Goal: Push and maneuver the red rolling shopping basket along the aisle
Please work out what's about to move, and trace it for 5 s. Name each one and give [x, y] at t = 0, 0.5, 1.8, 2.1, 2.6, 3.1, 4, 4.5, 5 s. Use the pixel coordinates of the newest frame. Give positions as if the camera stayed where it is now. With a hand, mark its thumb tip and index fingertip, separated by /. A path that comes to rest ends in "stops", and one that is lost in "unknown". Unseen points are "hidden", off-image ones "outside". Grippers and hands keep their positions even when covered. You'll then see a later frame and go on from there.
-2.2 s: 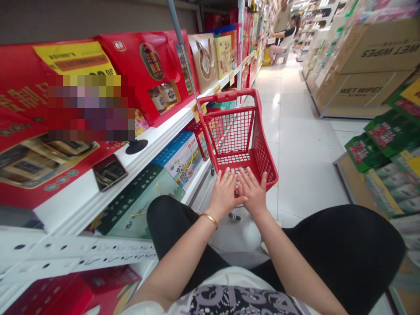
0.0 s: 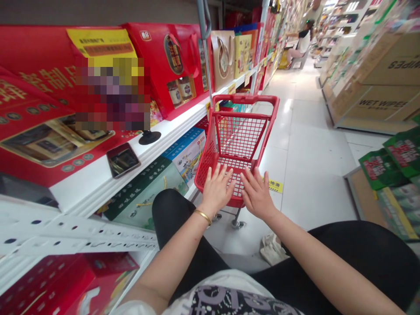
left hand: [236, 182]/[234, 170] [234, 181]/[233, 169] [242, 183]/[239, 166] [243, 188]/[241, 170] stops
right hand: [243, 190]/[240, 174] [245, 181]/[241, 166] [252, 171]/[249, 158] [250, 179]/[245, 163] [245, 183]/[239, 169] [240, 181]/[246, 163] [253, 169]/[255, 152] [252, 173]/[260, 154] [253, 172]/[255, 155]

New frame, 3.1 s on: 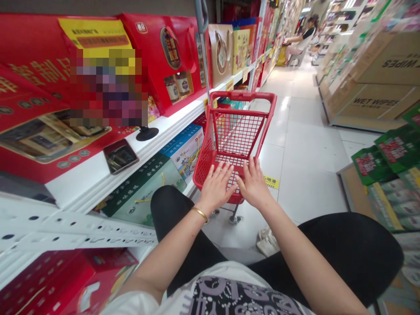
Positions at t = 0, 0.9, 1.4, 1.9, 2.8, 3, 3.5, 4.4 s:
right hand: [237, 177]/[243, 158] [250, 165]/[253, 148] [249, 169]/[257, 150] [251, 167]/[252, 151] [243, 163]/[240, 171] [249, 166]/[252, 150] [239, 172]/[251, 152] [251, 159]/[252, 146]

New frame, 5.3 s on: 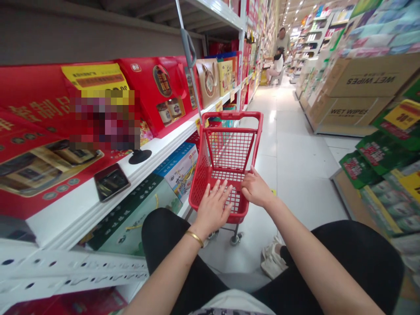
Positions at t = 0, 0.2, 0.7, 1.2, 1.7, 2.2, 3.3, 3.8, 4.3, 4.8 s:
red rolling shopping basket: [228, 165] [231, 167] [257, 169] [275, 175] [279, 177] [275, 177] [258, 174] [248, 175] [253, 174] [250, 170]
left hand: [231, 205]/[232, 186] [227, 206]/[230, 187] [216, 190]/[213, 177] [233, 199]/[219, 180] [232, 203]/[221, 180] [231, 203]/[219, 182] [221, 201]/[211, 182] [210, 197]/[203, 182] [201, 187]/[196, 173] [202, 197]/[197, 173]
right hand: [242, 187]/[243, 194] [240, 194]/[241, 201] [219, 201]/[216, 185] [224, 195]/[221, 188] [253, 195]/[249, 186] [230, 201]/[228, 196] [223, 193]/[228, 198] [214, 195]/[217, 199] [202, 193]/[199, 178] [205, 191]/[205, 176]

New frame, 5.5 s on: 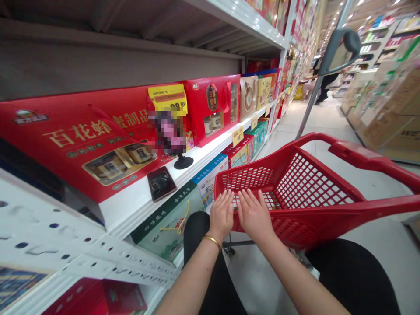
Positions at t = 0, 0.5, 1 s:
right hand: [240, 204]/[239, 193] [239, 206]/[237, 193] [234, 206]/[230, 195]

